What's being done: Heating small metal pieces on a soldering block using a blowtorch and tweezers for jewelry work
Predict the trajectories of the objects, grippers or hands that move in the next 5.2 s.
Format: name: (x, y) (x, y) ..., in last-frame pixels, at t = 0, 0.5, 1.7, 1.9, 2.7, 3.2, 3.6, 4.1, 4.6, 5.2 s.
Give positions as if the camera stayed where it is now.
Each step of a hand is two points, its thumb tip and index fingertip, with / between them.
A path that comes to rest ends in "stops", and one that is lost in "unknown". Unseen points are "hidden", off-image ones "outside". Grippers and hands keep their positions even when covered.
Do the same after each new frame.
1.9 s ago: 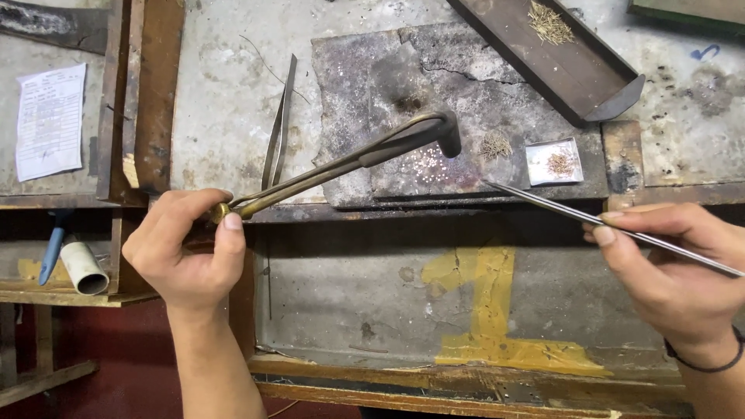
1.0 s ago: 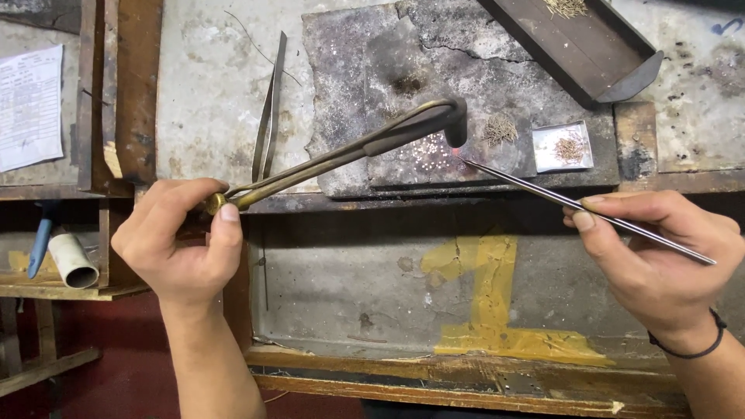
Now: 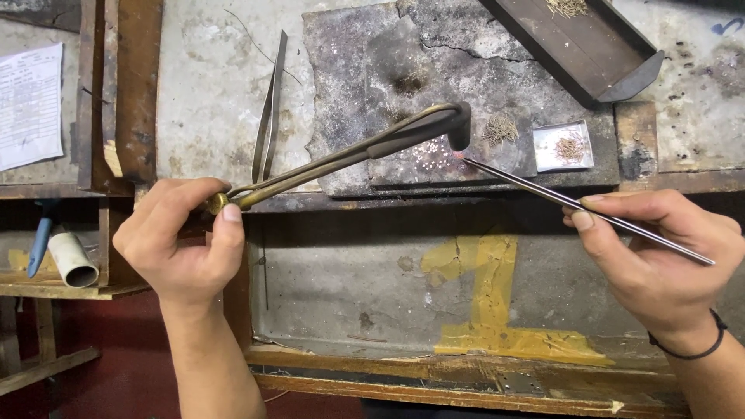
brass blowtorch with dark nozzle: (350, 157) (351, 158) (329, 144) (329, 145) (333, 147) stops
long steel tweezers: (589, 212) (587, 212) (675, 182) (676, 180) (624, 220) (627, 228) (620, 226) (627, 223) (625, 225) (616, 226)
left hand: (230, 201)/(224, 188) (230, 201)/(224, 188) (211, 204)/(205, 189) (211, 205)/(205, 190) (215, 203)/(209, 190) stops
right hand: (577, 209)/(594, 203) (574, 209)/(593, 205) (706, 194)/(714, 180) (713, 196)/(719, 180) (610, 213)/(631, 207) (616, 230)/(644, 219) (604, 221)/(620, 215) (612, 226)/(635, 214) (609, 223)/(626, 213) (602, 221)/(621, 218)

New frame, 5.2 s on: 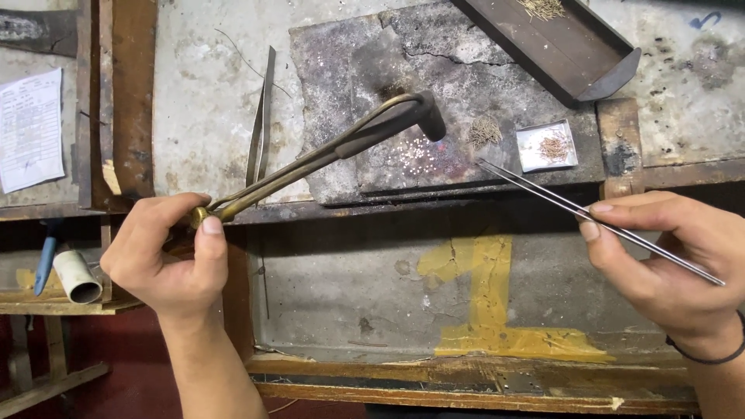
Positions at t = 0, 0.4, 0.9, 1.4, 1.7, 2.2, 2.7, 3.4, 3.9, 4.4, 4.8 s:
long steel tweezers: (601, 221) (598, 220) (608, 222) (615, 218) (611, 217) (578, 233) (545, 250) (611, 216) (607, 219) (572, 219) (576, 203)
right hand: (586, 217)/(604, 213) (587, 216)/(601, 212) (591, 220)/(611, 211) (599, 217)/(621, 210) (598, 216)/(620, 207) (566, 235)/(572, 232) (538, 266)/(549, 257) (596, 210)/(609, 205) (593, 211)/(608, 207) (566, 222)/(577, 209) (572, 206)/(581, 200)

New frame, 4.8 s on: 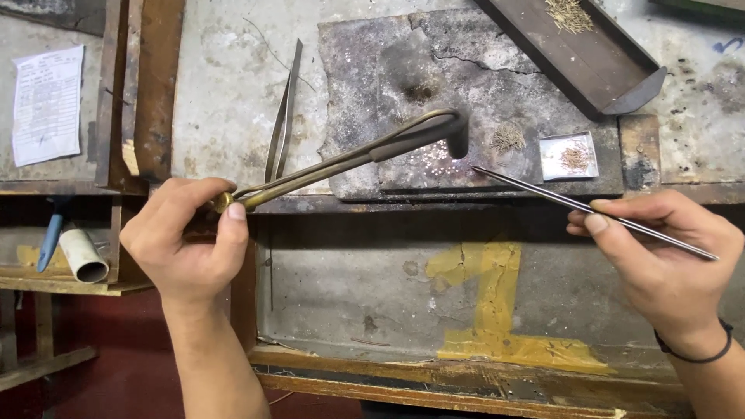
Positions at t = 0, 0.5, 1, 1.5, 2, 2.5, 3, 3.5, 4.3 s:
brass blowtorch with dark nozzle: (353, 159) (356, 156) (357, 157) (359, 157) (358, 156) (360, 159) (336, 141) (332, 142) (335, 149)
long steel tweezers: (596, 213) (588, 207) (590, 210) (591, 211) (590, 210) (586, 210) (596, 214) (694, 202) (697, 197)
left hand: (233, 199)/(229, 191) (236, 198)/(232, 189) (238, 197)/(234, 187) (239, 197)/(235, 189) (239, 195)/(234, 188) (238, 197)/(235, 189) (215, 197)/(211, 183) (220, 199)/(212, 184) (225, 202)/(213, 185)
right hand: (592, 216)/(601, 211) (583, 212)/(594, 207) (584, 211)/(595, 209) (585, 212)/(596, 206) (584, 211)/(596, 207) (581, 211)/(593, 208) (589, 214)/(601, 216) (701, 205)/(719, 198) (724, 209)/(725, 195)

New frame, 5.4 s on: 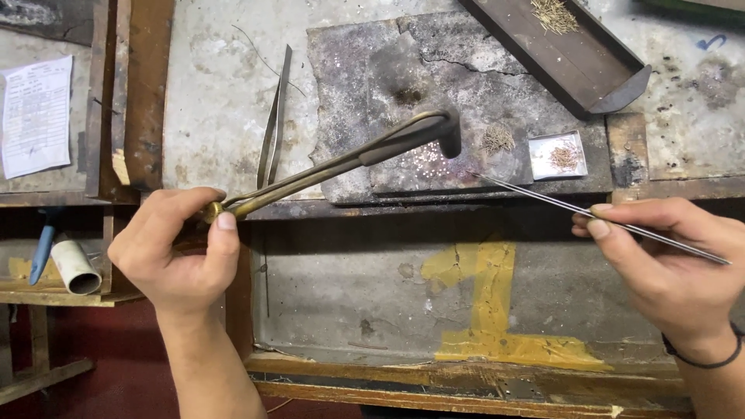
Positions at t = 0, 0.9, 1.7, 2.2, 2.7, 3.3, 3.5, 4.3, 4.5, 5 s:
brass blowtorch with dark nozzle: (342, 164) (346, 163) (346, 163) (347, 163) (347, 161) (327, 152) (328, 155) (327, 157) (326, 157) (334, 155)
long steel tweezers: (605, 219) (571, 217) (568, 217) (564, 217) (564, 217) (696, 197) (700, 196) (629, 208) (616, 209) (561, 212)
left hand: (223, 209)/(218, 198) (225, 207)/(221, 196) (226, 206)/(221, 197) (228, 207)/(223, 196) (225, 206)/(220, 197) (209, 207)/(204, 193) (213, 208)/(205, 194) (211, 209)/(202, 193) (207, 210)/(200, 195) (214, 204)/(210, 194)
right hand: (591, 221)/(604, 211) (567, 224)/(575, 213) (567, 221)/(574, 214) (563, 223)/(570, 213) (561, 223)/(568, 213) (711, 208)/(714, 195) (711, 201)/(711, 190) (622, 208)/(631, 205) (607, 212)/(619, 202) (559, 222)/(567, 210)

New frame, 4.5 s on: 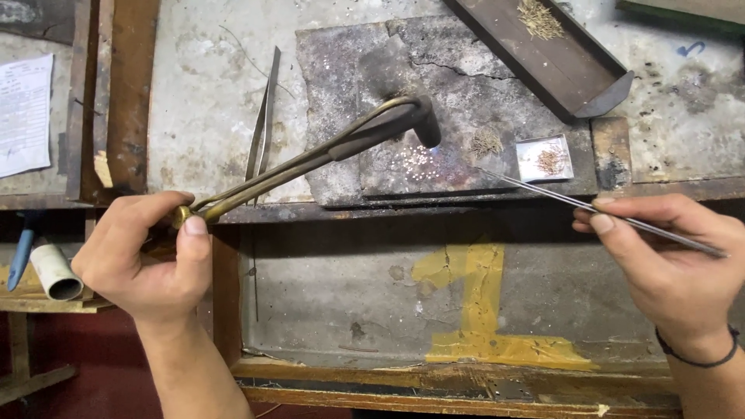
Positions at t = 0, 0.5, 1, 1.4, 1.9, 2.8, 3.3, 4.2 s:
brass blowtorch with dark nozzle: (315, 159) (324, 158) (330, 160) (330, 156) (332, 158) (267, 128) (288, 137) (302, 149)
long steel tweezers: (602, 212) (548, 215) (544, 215) (540, 212) (538, 212) (557, 193) (628, 196) (625, 206)
left hand: (193, 214)/(186, 199) (200, 208)/(196, 198) (204, 211)/(201, 202) (206, 208)/(201, 200) (207, 209)/(202, 200) (156, 216)/(152, 200) (169, 213)/(166, 197) (184, 213)/(175, 197)
right hand: (593, 214)/(605, 205) (547, 224)/(554, 213) (543, 227)/(551, 213) (541, 223)/(547, 212) (539, 223)/(546, 212) (553, 196)/(561, 193) (632, 198)/(638, 192) (616, 204)/(627, 199)

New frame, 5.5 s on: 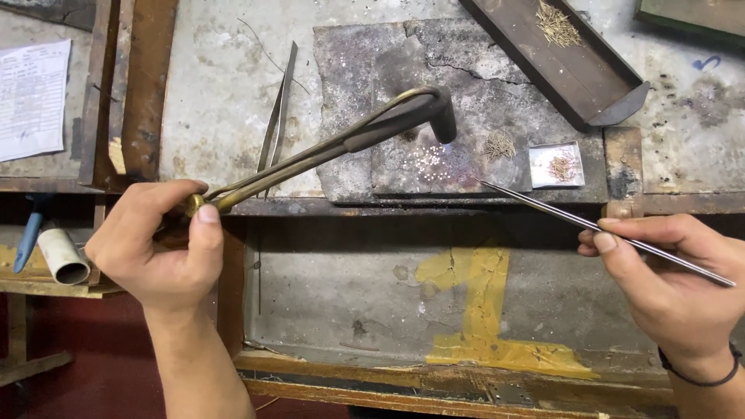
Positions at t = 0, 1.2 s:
brass blowtorch with dark nozzle: (329, 150) (345, 157)
long steel tweezers: (607, 233) (562, 215)
right hand: (599, 229)/(609, 225) (557, 217)/(568, 215)

